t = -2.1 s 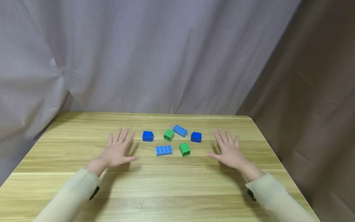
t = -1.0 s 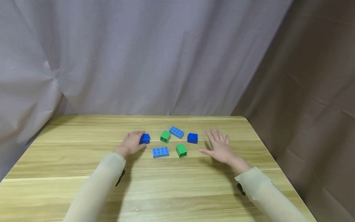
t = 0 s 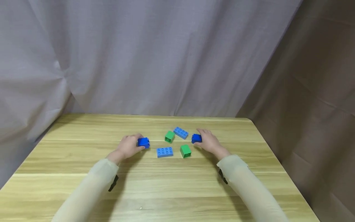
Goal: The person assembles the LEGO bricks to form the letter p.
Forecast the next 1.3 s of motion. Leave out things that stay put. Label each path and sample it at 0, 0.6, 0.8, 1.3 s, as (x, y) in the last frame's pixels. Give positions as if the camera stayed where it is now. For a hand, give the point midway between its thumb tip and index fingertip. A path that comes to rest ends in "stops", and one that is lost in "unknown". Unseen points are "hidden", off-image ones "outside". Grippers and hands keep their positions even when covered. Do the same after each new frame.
dark blue square brick: (144, 143) (143, 145) (144, 147) (154, 152)
dark blue square brick: (196, 139) (197, 139) (201, 137) (207, 137)
left hand: (150, 142) (150, 145) (152, 147) (160, 153)
right hand: (201, 135) (203, 137) (206, 135) (212, 136)

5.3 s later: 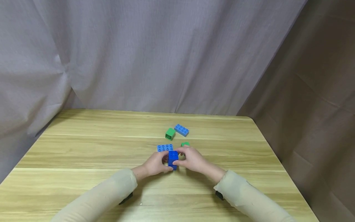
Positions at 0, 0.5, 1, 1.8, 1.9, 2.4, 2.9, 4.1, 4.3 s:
light blue long brick: (165, 148) (165, 148) (165, 148) (165, 148) (165, 148) (165, 148) (165, 148) (169, 141) (173, 139)
right hand: (179, 157) (179, 157) (179, 157) (180, 158) (179, 158) (182, 153) (173, 144) (174, 141) (177, 139)

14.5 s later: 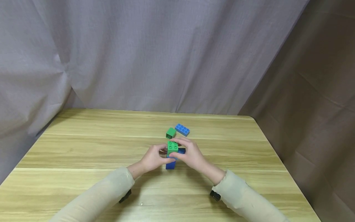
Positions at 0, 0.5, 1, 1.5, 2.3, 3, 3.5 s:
light blue long brick: (181, 152) (181, 152) (178, 157) (177, 158) (178, 157) (180, 153) (179, 154)
right hand: (175, 147) (176, 148) (173, 146) (174, 147) (178, 148) (180, 148) (189, 126)

